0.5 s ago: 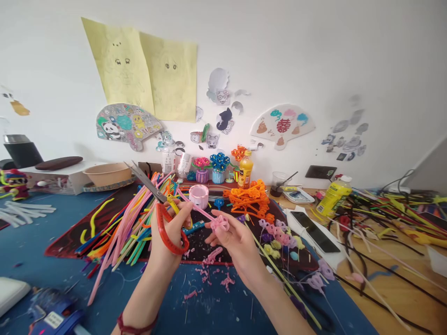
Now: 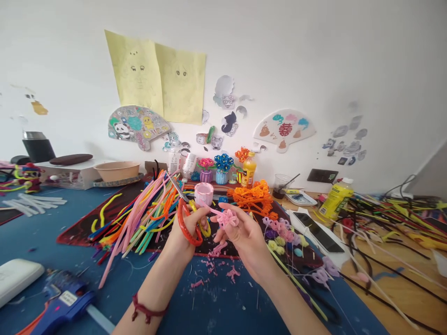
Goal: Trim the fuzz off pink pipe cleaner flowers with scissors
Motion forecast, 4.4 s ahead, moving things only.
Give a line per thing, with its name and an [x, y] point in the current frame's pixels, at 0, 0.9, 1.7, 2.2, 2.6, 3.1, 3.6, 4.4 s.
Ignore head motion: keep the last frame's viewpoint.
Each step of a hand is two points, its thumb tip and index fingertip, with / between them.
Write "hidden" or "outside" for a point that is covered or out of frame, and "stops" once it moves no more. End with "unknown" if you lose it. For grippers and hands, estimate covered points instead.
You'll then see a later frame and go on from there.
red-handled scissors: [186, 206] [195, 199] [219, 218] [221, 219] [221, 218] [221, 219] [220, 220] [225, 223]
pink pipe cleaner flower: [226, 219] [217, 227] [243, 209] [244, 210] [244, 210] [244, 210] [240, 209] [248, 212]
left hand: [213, 207]/[202, 211] [210, 203]/[197, 206] [224, 227]/[212, 223] [225, 228]/[215, 225] [227, 229]/[213, 223] [227, 229]/[213, 224] [229, 230]/[211, 228] [230, 235]/[216, 230]
right hand: [225, 224]/[221, 207] [215, 239]/[218, 224] [237, 215]/[243, 206] [238, 216]/[243, 208] [238, 215]/[243, 207] [239, 215]/[243, 208] [246, 210]/[244, 206] [250, 208]/[248, 205]

